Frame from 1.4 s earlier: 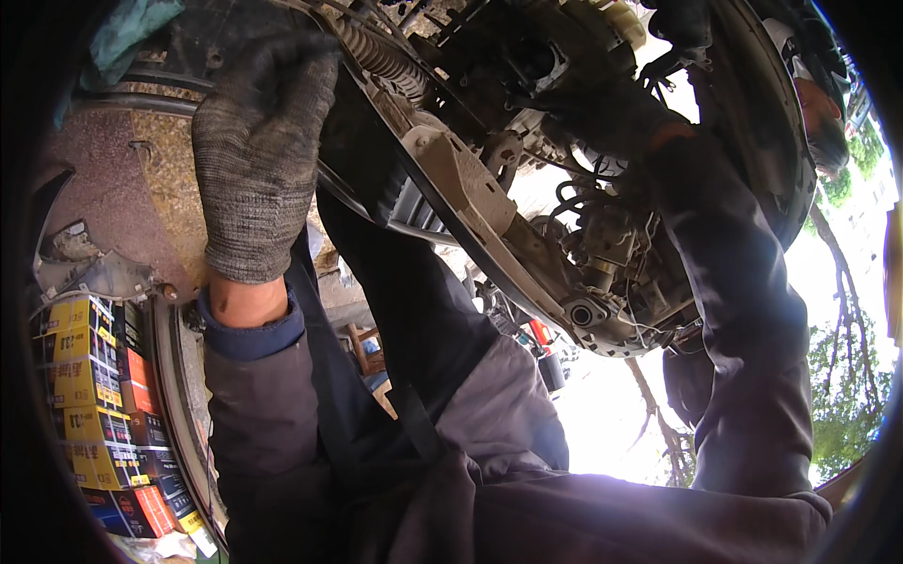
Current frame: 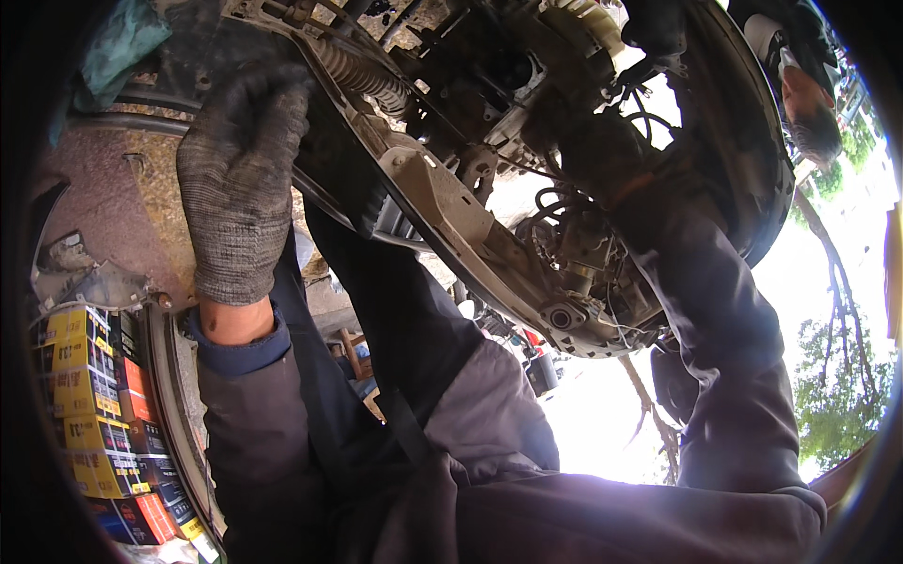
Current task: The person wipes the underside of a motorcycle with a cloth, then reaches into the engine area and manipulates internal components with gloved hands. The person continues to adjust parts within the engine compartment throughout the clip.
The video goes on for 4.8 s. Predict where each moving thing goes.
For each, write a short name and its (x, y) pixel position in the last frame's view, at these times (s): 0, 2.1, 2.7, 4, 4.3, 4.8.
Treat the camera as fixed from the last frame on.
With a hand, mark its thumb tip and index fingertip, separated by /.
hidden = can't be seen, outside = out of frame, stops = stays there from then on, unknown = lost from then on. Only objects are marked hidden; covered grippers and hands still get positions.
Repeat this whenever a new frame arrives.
left hand: (301, 101)/(300, 68) (281, 96)/(283, 67) (290, 95)/(293, 69) (298, 100)/(300, 74) (320, 94)/(323, 61) (321, 95)/(322, 71)
right hand: (555, 149)/(538, 132) (527, 122)/(506, 99) (532, 130)/(504, 108) (525, 135)/(503, 103) (536, 129)/(504, 100) (537, 132)/(494, 106)

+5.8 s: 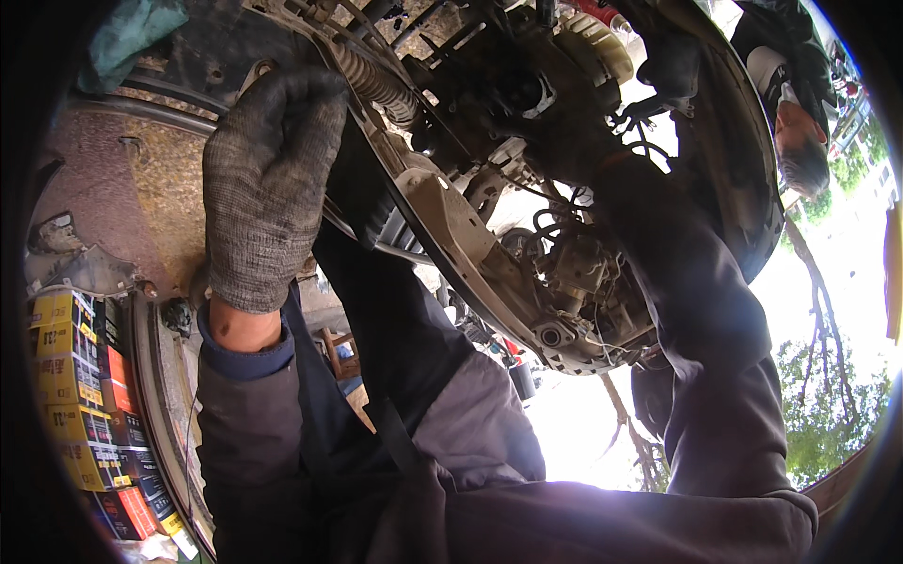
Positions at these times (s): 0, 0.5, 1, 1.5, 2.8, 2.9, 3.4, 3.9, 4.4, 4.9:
left hand: (338, 114)/(339, 82) (347, 110)/(350, 82) (399, 87)/(399, 60) (413, 130)/(424, 118) (444, 136)/(462, 114) (446, 132)/(465, 109) (370, 117)/(387, 99) (464, 127)/(484, 112) (459, 150)/(468, 136) (425, 160)/(438, 143)
right hand: (512, 126)/(522, 42) (517, 108)/(516, 46) (533, 144)/(502, 110) (526, 149)/(500, 120) (489, 166)/(485, 162) (481, 165)/(478, 163) (472, 159)/(469, 156) (459, 147)/(455, 137) (470, 153)/(456, 135) (451, 136)/(445, 126)

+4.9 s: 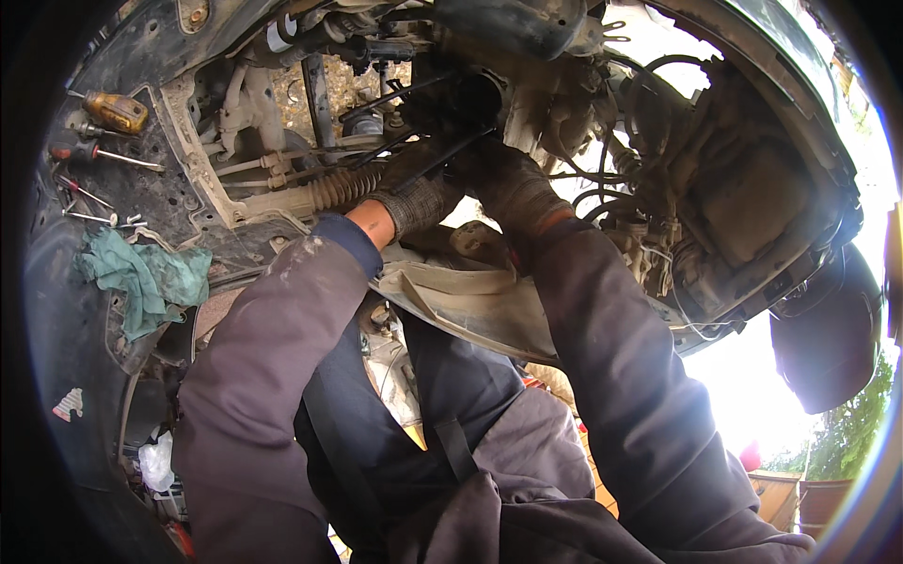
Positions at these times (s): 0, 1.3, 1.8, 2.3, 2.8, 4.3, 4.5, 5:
flat metal scraper blade: hidden (490, 258) (488, 259) (517, 259) (496, 255) (501, 168) (511, 133) hidden
left hand: (451, 196)/(459, 170) (436, 145)/(429, 143) (411, 128)/(401, 119) (407, 137)/(394, 122) (368, 182)/(363, 157) (410, 111)/(409, 106) (423, 116)/(426, 106) (448, 103)/(456, 86)
right hand: (459, 164)/(456, 151) (516, 345)/(520, 271) (495, 378)/(499, 301) (510, 363)/(521, 283) (518, 329)/(524, 268) (520, 218)/(513, 170) (545, 181)/(534, 150) (535, 127)/(534, 127)

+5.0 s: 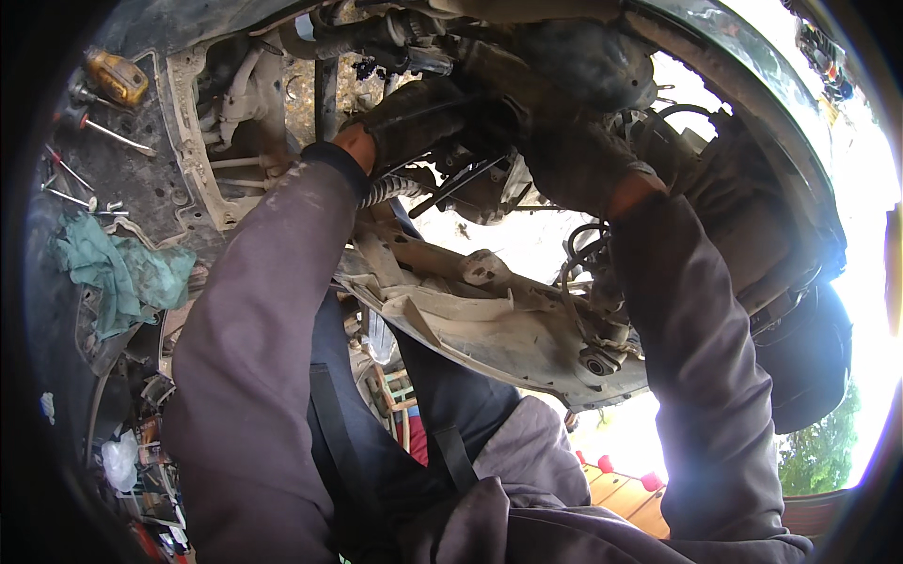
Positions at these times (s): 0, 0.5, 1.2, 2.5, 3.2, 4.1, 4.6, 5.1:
left hand: (457, 123)/(467, 106) (454, 124)/(466, 104) (394, 133)/(399, 118) (460, 119)/(476, 100) (471, 118)/(485, 95) (406, 129)/(415, 105) (437, 113)/(455, 92) (420, 132)/(445, 112)
right hand: (544, 158)/(541, 157) (541, 159)/(541, 153) (541, 155)/(536, 152) (533, 140)/(537, 136) (535, 148)/(539, 144) (524, 150)/(526, 149) (527, 170)/(527, 167) (503, 160)/(504, 157)

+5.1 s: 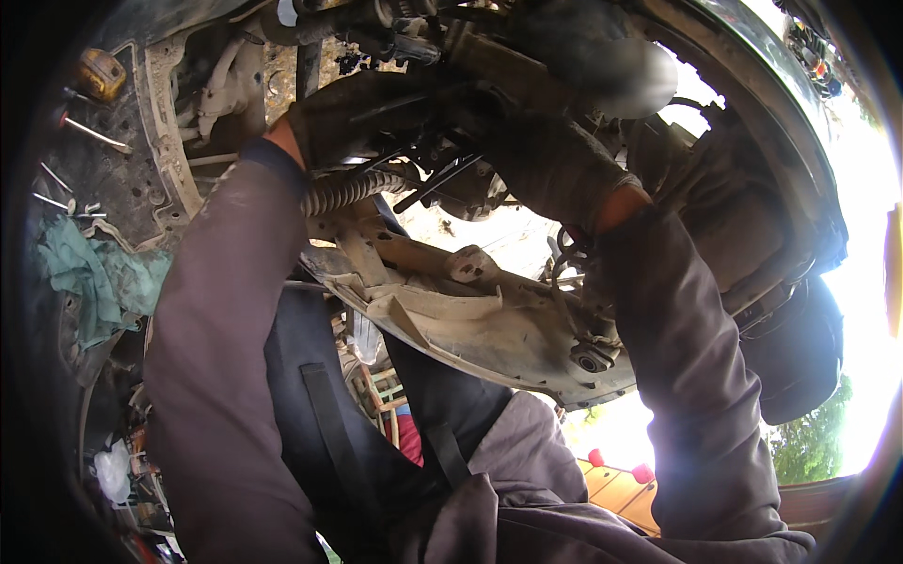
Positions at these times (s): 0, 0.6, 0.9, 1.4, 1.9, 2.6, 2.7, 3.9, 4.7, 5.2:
flat metal scraper blade: hidden (489, 179) (495, 182) (500, 173) (497, 153) (475, 167) (475, 169) (464, 248) (548, 286) (511, 226)
teal cloth rag: (99, 278) (99, 278) (99, 278) (99, 278) (99, 278) (72, 311) (74, 305) (88, 280) stops
left hand: (404, 125)/(431, 103) (359, 141)/(379, 121) (350, 167)/(373, 120) (184, 216)/(191, 192) (153, 349)/(156, 343) (85, 335)/(79, 333) (90, 333)/(84, 330) (163, 274)/(161, 263) unknown
right hand: (491, 153)/(491, 150) (518, 214)/(511, 204) (527, 219)/(516, 201) (529, 214)/(525, 201) (548, 217)/(522, 188) (526, 223)/(499, 194) (520, 223)/(496, 197) (493, 289)/(495, 260) (568, 327)/(548, 299) (532, 282)/(535, 250)

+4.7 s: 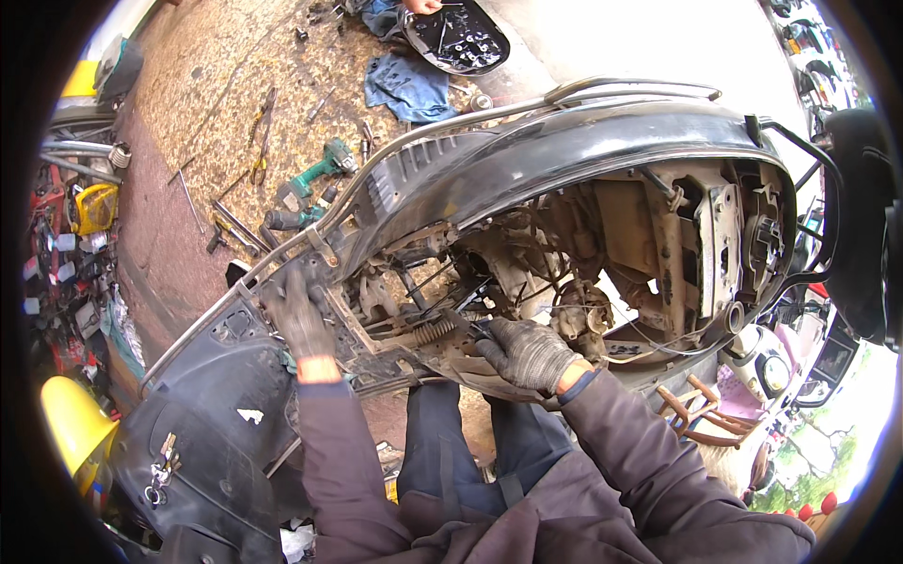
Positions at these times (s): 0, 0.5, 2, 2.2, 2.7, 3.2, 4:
flat metal scraper blade: (471, 330) (488, 313) (482, 261) (481, 264) (488, 268) (495, 279) hidden
left hand: (295, 265)/(299, 267) (373, 446)/(373, 449) (463, 273)/(465, 267) (467, 275)/(467, 269) (468, 273)/(468, 270) (456, 294)/(458, 281) (436, 317)/(428, 297)
right hand: (484, 345)/(496, 339) (506, 336)/(515, 320) (513, 273)/(500, 259) (509, 271)/(495, 259) (516, 277)/(502, 264) (523, 289)/(515, 278) (518, 297)/(507, 287)

